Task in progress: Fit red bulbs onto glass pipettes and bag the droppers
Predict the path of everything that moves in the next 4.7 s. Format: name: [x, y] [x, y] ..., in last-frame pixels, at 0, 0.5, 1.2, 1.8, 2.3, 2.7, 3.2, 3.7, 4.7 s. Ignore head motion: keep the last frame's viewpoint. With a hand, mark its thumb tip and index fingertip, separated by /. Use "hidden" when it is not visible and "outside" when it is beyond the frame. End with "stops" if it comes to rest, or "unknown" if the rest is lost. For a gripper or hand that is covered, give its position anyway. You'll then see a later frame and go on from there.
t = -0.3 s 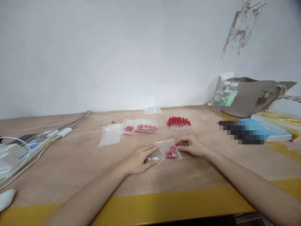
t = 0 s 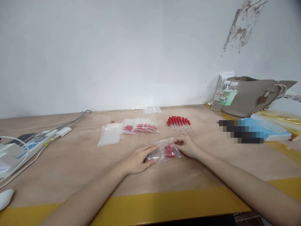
glass dropper with red bulb: hidden [175, 124] [179, 120] [180, 138] [165, 147] [162, 146] stops
glass dropper with red bulb: hidden hidden hidden hidden hidden hidden [170, 126] [178, 129] [171, 141]
right hand: [171, 147]/[170, 148] [173, 125]/[175, 127] [177, 123]/[179, 119] [180, 136]/[183, 135] [172, 146]/[170, 144] [176, 139]/[174, 137] [168, 128]/[169, 125] [175, 125]/[177, 123] [171, 145]/[171, 142]

